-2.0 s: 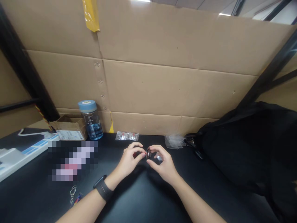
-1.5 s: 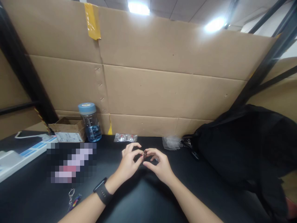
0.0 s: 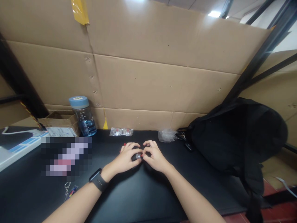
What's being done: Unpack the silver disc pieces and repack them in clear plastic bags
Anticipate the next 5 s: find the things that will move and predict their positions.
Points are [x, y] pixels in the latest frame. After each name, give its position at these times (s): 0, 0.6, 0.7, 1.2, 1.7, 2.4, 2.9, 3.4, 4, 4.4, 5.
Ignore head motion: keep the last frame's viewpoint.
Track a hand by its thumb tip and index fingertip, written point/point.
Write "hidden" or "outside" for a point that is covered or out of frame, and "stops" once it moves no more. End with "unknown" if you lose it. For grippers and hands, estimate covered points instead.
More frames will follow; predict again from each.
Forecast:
silver disc: [138, 157] [140, 163] stops
silver disc: hidden [154, 149] [154, 149] [154, 149] [154, 149] [153, 148] [153, 148] [151, 140] [142, 145] [139, 147] [140, 148]
clear plastic bag: hidden hidden hidden [165, 138] [166, 159] [164, 165] stops
small red pin: hidden hidden hidden hidden hidden hidden [128, 148] [131, 142] [137, 146] stops
left hand: [140, 159]/[144, 154] [136, 151]/[139, 148] [131, 145]/[133, 143] [126, 143]/[128, 143] [126, 144]/[127, 144] [127, 149]/[128, 147] [128, 149]/[128, 149] [132, 142]/[132, 143] [138, 147]/[138, 146] stops
right hand: [144, 156]/[143, 158] [168, 138]/[166, 134] [171, 137]/[169, 132] [170, 136]/[169, 136] [162, 146]/[163, 148] [154, 152]/[152, 147] [154, 150]/[152, 144] [153, 146]/[151, 139] [143, 152]/[143, 143] [140, 156]/[141, 146] [142, 151]/[141, 149]

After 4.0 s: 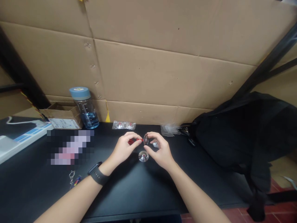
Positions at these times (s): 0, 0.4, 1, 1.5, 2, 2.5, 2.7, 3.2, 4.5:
silver disc: [143, 156] [143, 156] [143, 156] [143, 156] [143, 156] [142, 157] [144, 149] [146, 146] [161, 134]
silver disc: [146, 139] [142, 141] [143, 142] [142, 148] [142, 150] [139, 140] [140, 141] [144, 145] [160, 134]
clear plastic bag: [173, 162] [173, 162] [173, 162] [173, 162] [173, 162] [173, 162] [173, 162] [173, 162] [156, 150]
small red pin: [141, 140] [140, 140] [140, 141] [144, 148] [144, 148] [137, 138] [138, 140] hidden hidden
left hand: [141, 141]/[142, 140] [142, 141]/[144, 143] [141, 141]/[142, 142] [141, 142]/[143, 138] [144, 149]/[145, 149] [136, 138]/[138, 140] [139, 140]/[139, 141] [144, 144]/[145, 145] [148, 161]/[151, 159]
right hand: [147, 147]/[147, 138] [143, 150]/[144, 140] [146, 145]/[144, 143] [147, 146]/[145, 148] [147, 147]/[146, 150] [146, 158]/[144, 158] [147, 149]/[147, 151] [148, 144]/[146, 140] [160, 140]/[160, 127]

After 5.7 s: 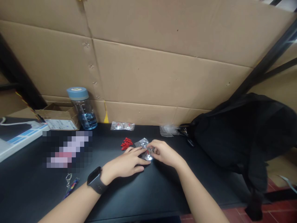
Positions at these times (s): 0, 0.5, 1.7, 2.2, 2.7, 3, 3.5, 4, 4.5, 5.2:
silver disc: [149, 154] [147, 153] [146, 146] [145, 146] [144, 148] [145, 148] [144, 146] [144, 144] [140, 146] [138, 128]
clear plastic bag: [143, 147] [144, 148] [147, 153] [145, 145] [144, 148] [145, 148] [143, 146] [143, 144] [139, 146] [138, 128]
left hand: [142, 170]/[152, 164] [142, 169]/[151, 164] [138, 151]/[141, 148] [138, 148]/[137, 150] [138, 148]/[143, 145] [141, 151]/[145, 146] [137, 145]/[141, 138] [137, 146]/[140, 139] [126, 135]/[127, 134] [125, 139]/[129, 138]
right hand: [153, 154]/[147, 149] [151, 157]/[146, 147] [155, 149]/[152, 145] [151, 147]/[151, 148] [149, 148]/[146, 140] [146, 155]/[145, 146] [147, 149]/[147, 148] [147, 146]/[148, 148] [144, 150]/[142, 150] [145, 135]/[139, 128]

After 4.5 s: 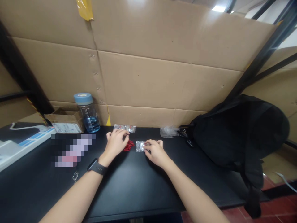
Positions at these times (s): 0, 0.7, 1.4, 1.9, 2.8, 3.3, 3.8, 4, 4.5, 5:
silver disc: [141, 146] [140, 129] stops
silver disc: hidden hidden [154, 144] [155, 144] [143, 141] [140, 142] [143, 143] [142, 146] [146, 153] [148, 157]
clear plastic bag: [141, 146] [140, 129] stops
small red pin: hidden hidden hidden [136, 139] [139, 141] [139, 142] [143, 144] [142, 146] [148, 152] [150, 155]
left hand: [128, 136]/[129, 136] [127, 140]/[131, 139] [129, 140]/[130, 140] [135, 140]/[133, 140] [140, 141]/[141, 142] [139, 142]/[140, 142] [141, 142]/[142, 143] [140, 142]/[142, 139] [131, 140]/[133, 138] [131, 142]/[132, 142]
right hand: [145, 151]/[143, 150] [146, 136]/[140, 130] [155, 147]/[151, 143] [157, 148]/[154, 143] [144, 147]/[144, 137] [141, 149]/[143, 141] [144, 144]/[143, 145] [145, 144]/[144, 146] [148, 151]/[149, 152] [156, 148]/[154, 143]

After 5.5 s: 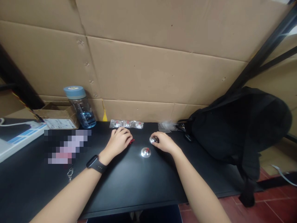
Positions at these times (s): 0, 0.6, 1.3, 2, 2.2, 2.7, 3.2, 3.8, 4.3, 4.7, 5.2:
silver disc: [153, 139] [150, 137] [140, 137] [138, 137] [138, 138] [140, 139] [139, 144] [140, 146] [139, 150] stops
small red pin: [133, 141] [136, 136] [137, 136] [137, 137] [138, 138] [141, 139] [141, 143] [139, 145] [139, 148] stops
left hand: [132, 138]/[132, 139] [134, 136]/[135, 138] [137, 137]/[138, 138] [138, 138]/[139, 139] [137, 138]/[138, 138] [139, 138]/[140, 139] [140, 145]/[141, 141] [139, 144]/[141, 145] [139, 148]/[139, 149] stops
right hand: [154, 143]/[151, 140] [152, 141]/[149, 136] [142, 144]/[140, 133] [139, 144]/[143, 137] [140, 142]/[141, 139] [142, 140]/[142, 142] [143, 142]/[143, 143] [163, 134]/[162, 131] [171, 134]/[169, 129] [174, 130]/[172, 127] [174, 128]/[171, 127]

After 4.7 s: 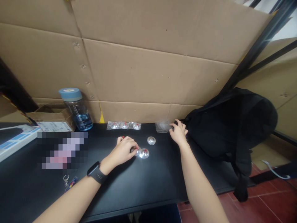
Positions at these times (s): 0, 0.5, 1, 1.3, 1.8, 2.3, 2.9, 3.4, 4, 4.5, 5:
silver disc: [144, 153] [144, 153] [144, 153] [144, 154] [144, 149] [140, 140] [142, 142] [149, 138] [152, 140] [152, 148] [151, 146]
silver disc: [137, 151] [137, 151] [137, 151] [137, 148] [135, 140] [138, 140] [140, 142] [148, 138] [151, 140] [151, 149] [151, 147]
clear plastic bag: [163, 127] [163, 127] [145, 134] [139, 137] [139, 137] [139, 137] [139, 137] [140, 138] [142, 142] [141, 143] [141, 141]
small red pin: [145, 151] [145, 151] [145, 151] [145, 149] [143, 145] [142, 140] [144, 143] [150, 139] [153, 139] [152, 146] [151, 144]
left hand: [137, 149]/[138, 150] [138, 149]/[138, 150] [138, 148]/[137, 149] [135, 146]/[135, 147] [134, 140]/[134, 142] [138, 141]/[138, 141] [138, 143]/[139, 143] [137, 150]/[140, 144] [139, 155]/[140, 151] [139, 157]/[145, 148] [138, 157]/[147, 152]
right hand: [171, 130]/[169, 127] [171, 129]/[168, 127] [152, 135]/[148, 132] [144, 153]/[142, 148] [147, 147]/[146, 147] [142, 141]/[142, 140] [141, 149]/[139, 139] [146, 143]/[145, 135] [150, 147]/[148, 138] [151, 155]/[151, 149] [149, 151]/[151, 147]

